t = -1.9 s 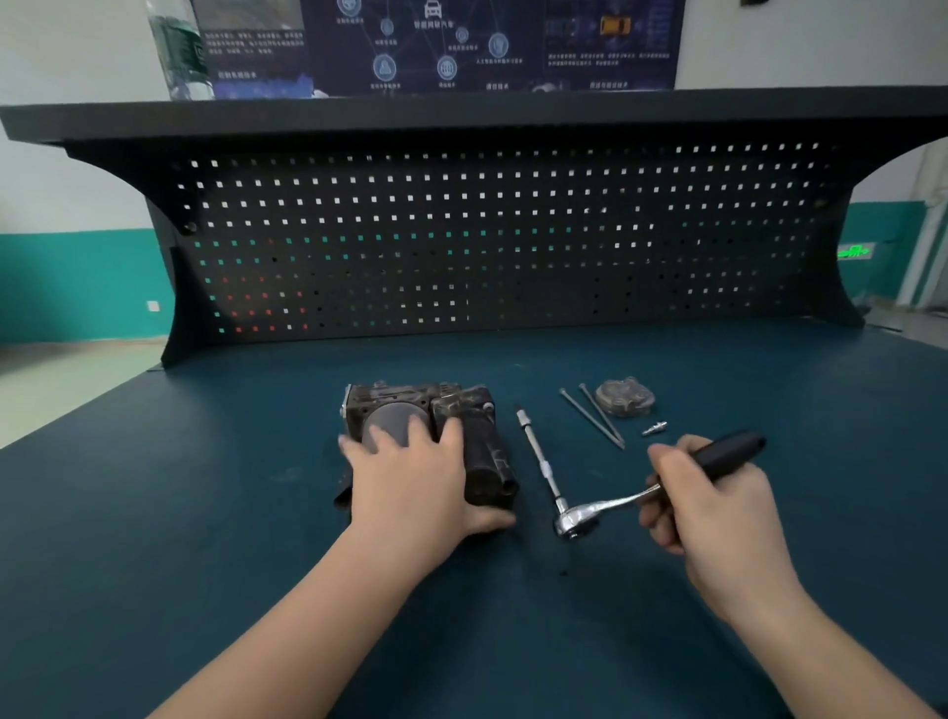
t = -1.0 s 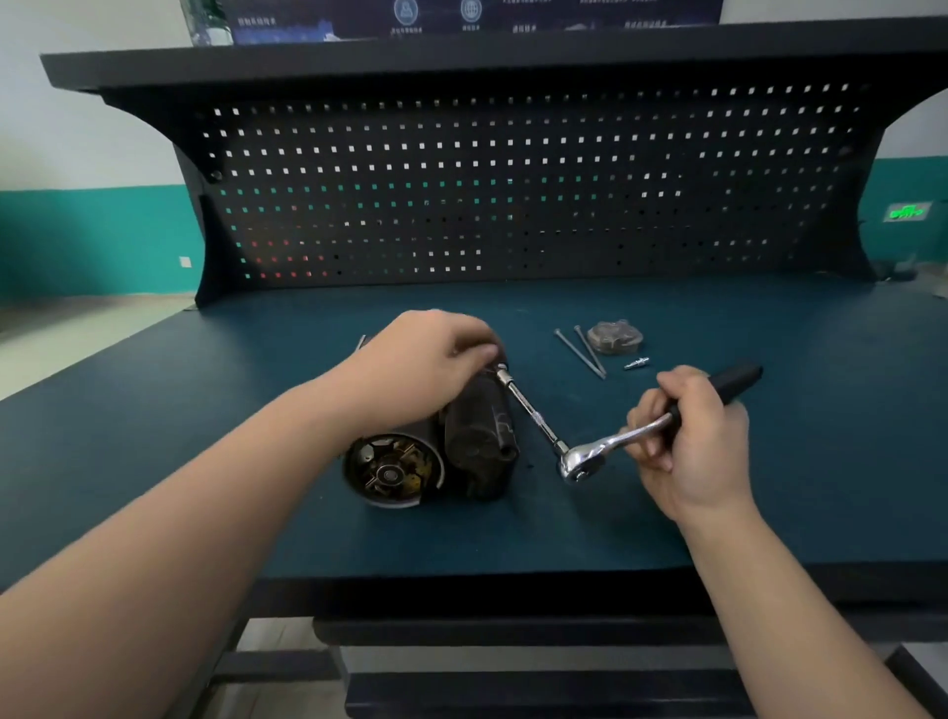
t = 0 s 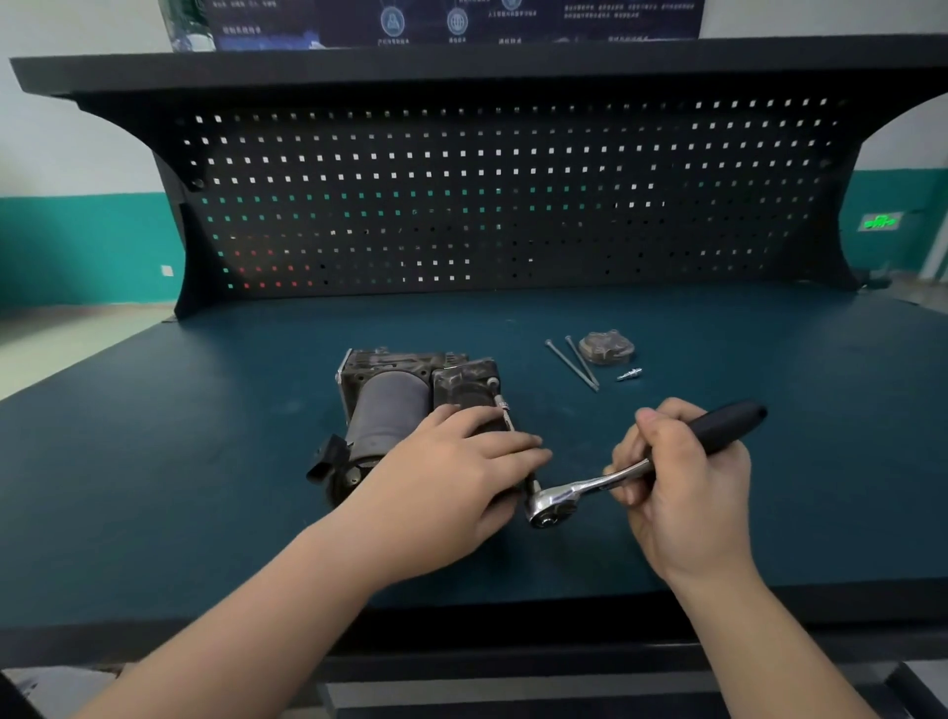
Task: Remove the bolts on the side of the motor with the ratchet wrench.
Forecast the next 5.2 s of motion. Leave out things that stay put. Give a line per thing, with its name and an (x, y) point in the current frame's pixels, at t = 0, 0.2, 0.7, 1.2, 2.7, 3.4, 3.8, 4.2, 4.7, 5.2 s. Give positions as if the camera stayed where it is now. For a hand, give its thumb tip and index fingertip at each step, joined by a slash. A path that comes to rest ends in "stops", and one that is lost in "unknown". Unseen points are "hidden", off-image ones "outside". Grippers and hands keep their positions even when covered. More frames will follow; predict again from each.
ratchet wrench with black handle and socket extension: (631, 471) (625, 470) (622, 467) (593, 449) (605, 460) (631, 462) (578, 448) (638, 484) (636, 497) (637, 485)
left hand: (512, 494)/(539, 455) (516, 476)/(533, 449) (523, 455)/(528, 434) (521, 461)/(526, 445) (506, 472)/(537, 459) (509, 467)/(533, 462) (526, 478)/(544, 464) (518, 466)/(549, 453) (516, 462)/(543, 450) (519, 467)/(537, 468)
right hand: (637, 417)/(644, 462) (628, 413)/(640, 463) (626, 409)/(637, 457) (576, 372)/(603, 428) (630, 356)/(649, 395) (691, 362)/(686, 401) (561, 345)/(589, 379) (701, 419)/(688, 453) (695, 454)/(677, 485) (704, 424)/(693, 462)

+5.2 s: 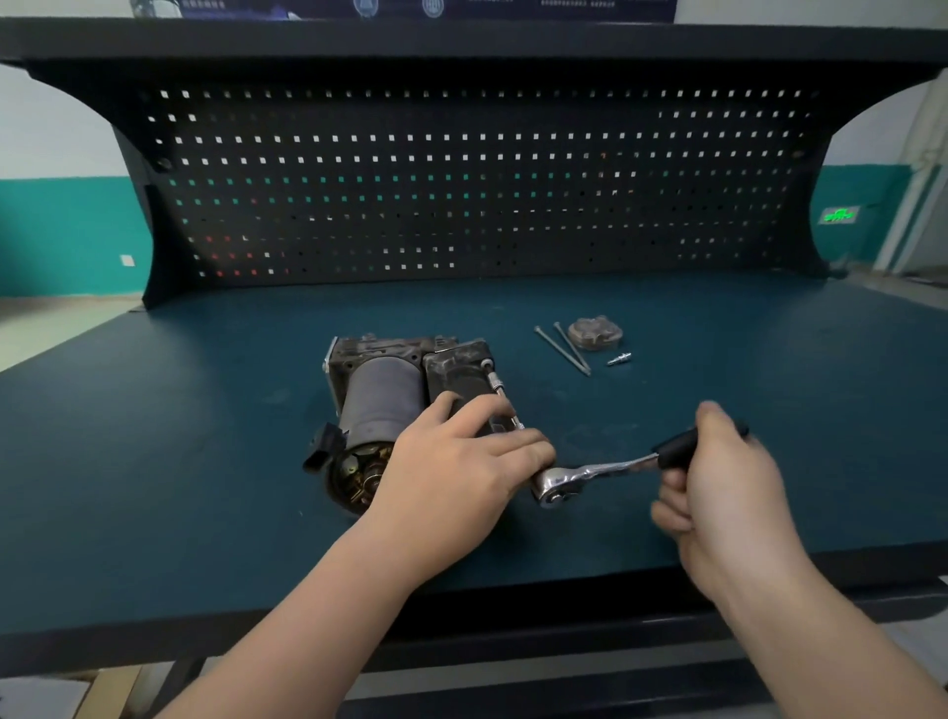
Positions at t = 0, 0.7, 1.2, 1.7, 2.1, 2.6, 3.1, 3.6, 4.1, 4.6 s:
ratchet wrench with black handle and socket extension: (640, 464) (635, 470) (636, 465) (635, 476) (636, 452) (619, 439) (595, 437) (584, 434) (598, 431) (617, 440)
left hand: (523, 449)/(541, 450) (524, 454)/(543, 441) (525, 452)/(545, 437) (523, 439)/(533, 428) (517, 452)/(530, 448) (512, 458)/(534, 451) (518, 459)/(534, 458) (519, 460)/(535, 456) (516, 464)/(543, 450) (523, 461)/(533, 451)
right hand: (705, 402)/(696, 439) (687, 413)/(681, 445) (686, 409)/(669, 447) (683, 434)/(667, 463) (705, 386)/(690, 422) (658, 347)/(666, 381) (604, 345)/(624, 374) (566, 363)/(598, 388) (622, 341)/(622, 377) (678, 345)/(660, 395)

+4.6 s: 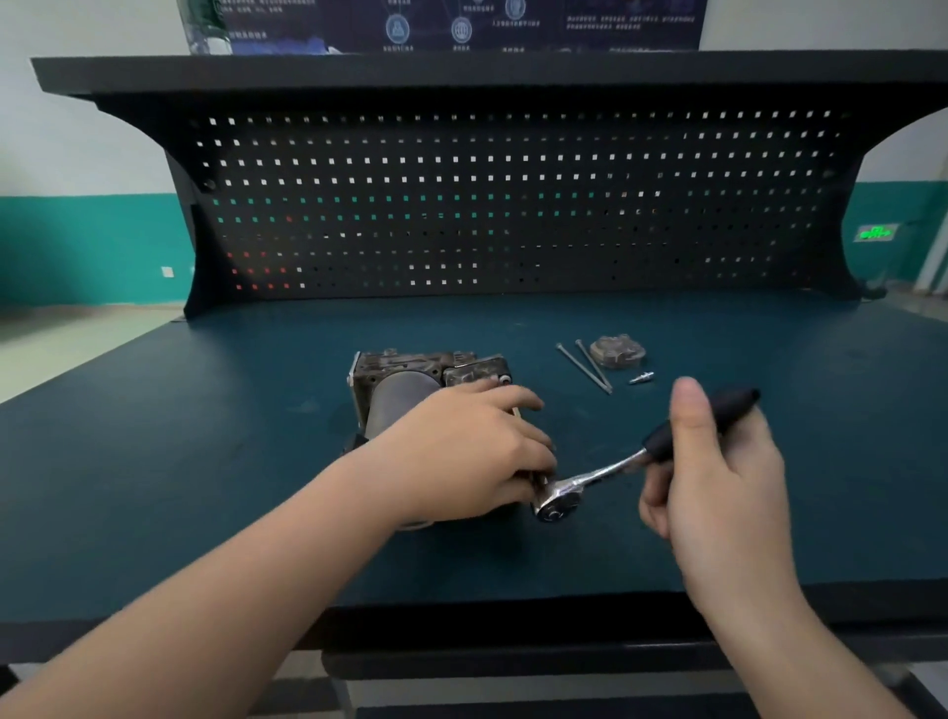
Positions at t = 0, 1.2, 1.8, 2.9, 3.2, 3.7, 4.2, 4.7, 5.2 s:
ratchet wrench with black handle and socket extension: (637, 460) (612, 457) (647, 453) (641, 459) (620, 450) (646, 471) (645, 484) stops
left hand: (543, 478)/(553, 468) (554, 489)/(548, 483) (525, 471)/(544, 470) (533, 476)/(541, 473) (534, 483)/(553, 474) (540, 478)/(561, 468) (547, 474)/(553, 471) (541, 474)/(552, 472) (539, 482)/(548, 476)
right hand: (698, 369)/(680, 417) (620, 376)/(643, 380) (700, 377)/(693, 415) (707, 387)/(680, 426) (652, 361)/(653, 402) (703, 395)/(689, 447) (698, 428)/(678, 468) stops

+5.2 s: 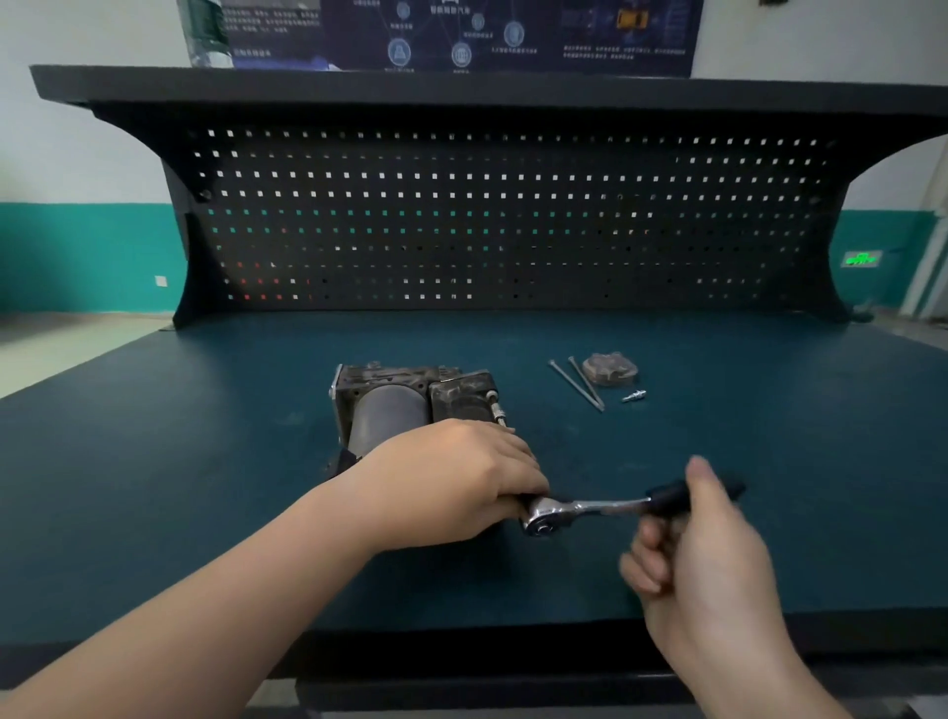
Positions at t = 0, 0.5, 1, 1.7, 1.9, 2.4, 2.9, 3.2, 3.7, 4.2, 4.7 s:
ratchet wrench with black handle and socket extension: (633, 507) (622, 469) (586, 446) (630, 499) (615, 451) (630, 484) (633, 496) (578, 448) (567, 461) (607, 460) (637, 492)
left hand: (527, 500)/(537, 494) (535, 491)/(540, 492) (520, 491)/(521, 501) (528, 482)/(537, 485) (522, 492)/(544, 491) (514, 491)/(537, 486) (523, 487)/(543, 479) (520, 491)/(531, 495) (520, 494)/(522, 500) (531, 495)/(560, 480) (527, 488)/(539, 480)
right hand: (695, 445)/(670, 484) (681, 372)/(661, 426) (592, 356)/(603, 397) (696, 447)/(668, 484) (660, 357)/(649, 415) (702, 414)/(670, 460) (697, 438)/(671, 476) (595, 360)/(588, 391) (568, 394)/(577, 421) (652, 376)/(633, 416) (701, 432)/(672, 475)

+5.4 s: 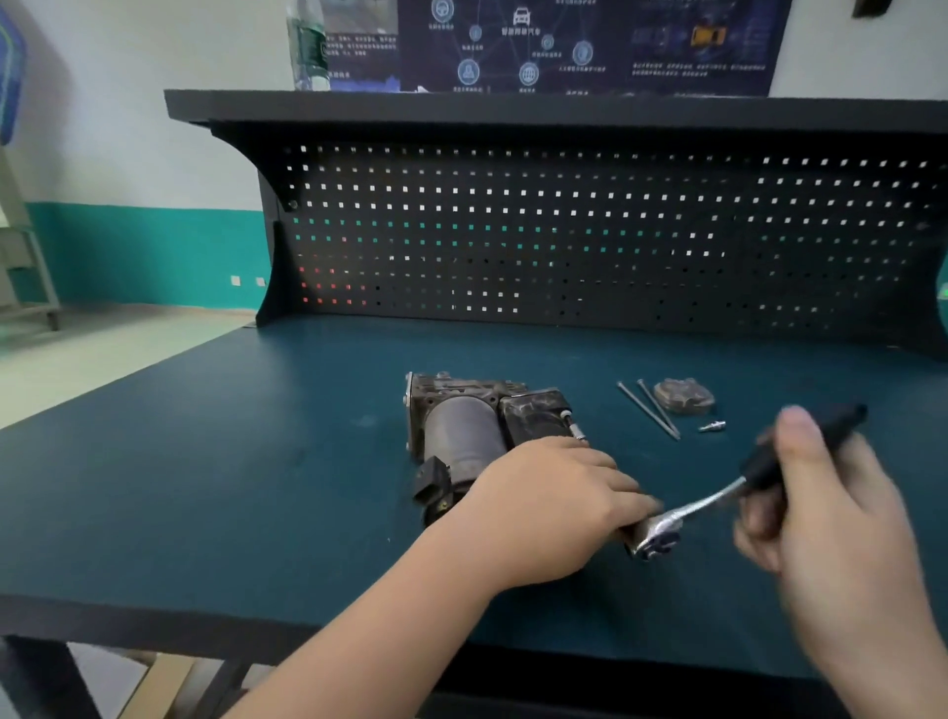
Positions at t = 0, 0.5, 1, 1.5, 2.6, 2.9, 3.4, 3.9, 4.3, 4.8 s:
ratchet wrench with black handle and socket extension: (738, 486) (747, 511) (732, 537) (727, 541) (739, 519) (719, 479) (721, 471) (739, 506) (726, 534) (739, 504)
left hand: (614, 515)/(646, 506) (622, 519)/(651, 506) (616, 522)/(638, 522) (610, 519)/(634, 518) (613, 531)/(637, 531) (597, 532)/(635, 536) (611, 524)/(640, 516) (613, 535)/(641, 530) (616, 533)/(638, 533) (613, 545)/(631, 538)
right hand: (803, 396)/(767, 447) (814, 447)/(790, 493) (797, 486)/(771, 524) (803, 497)/(761, 527) (813, 464)/(768, 502) (756, 396)/(734, 441) (725, 393)/(732, 426) (766, 440)/(767, 477) (772, 486)/(761, 525) (775, 437)/(761, 481)

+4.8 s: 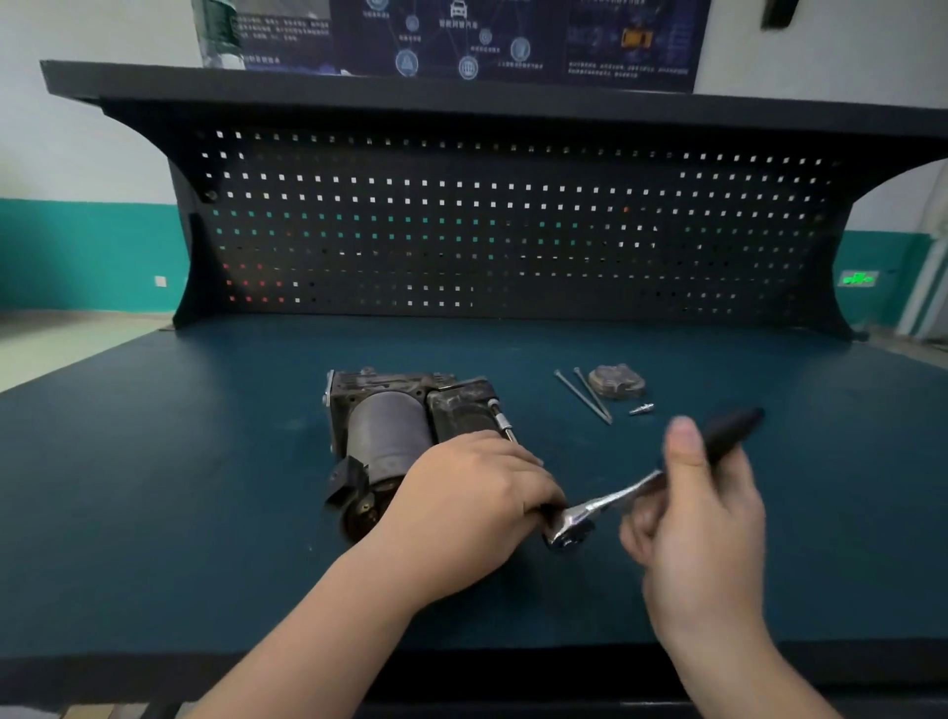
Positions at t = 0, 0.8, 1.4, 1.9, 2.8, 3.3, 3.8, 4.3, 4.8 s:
ratchet wrench with black handle and socket extension: (652, 480) (654, 490) (621, 465) (657, 482) (575, 453) (647, 472) (642, 461) (637, 456) (635, 450)
left hand: (540, 531)/(557, 522) (528, 519)/(548, 518) (558, 503)/(564, 499) (532, 524)/(560, 521) (531, 508)/(536, 514) (541, 500)/(574, 501) (540, 501)/(572, 498) (542, 497)/(578, 493) (539, 489)/(556, 485)
right hand: (682, 413)/(671, 456) (687, 434)/(676, 475) (631, 388)/(632, 429) (686, 420)/(674, 463) (543, 424)/(568, 432) (690, 404)/(662, 448) (679, 390)/(662, 429) (658, 389)/(648, 423) (648, 389)/(644, 428)

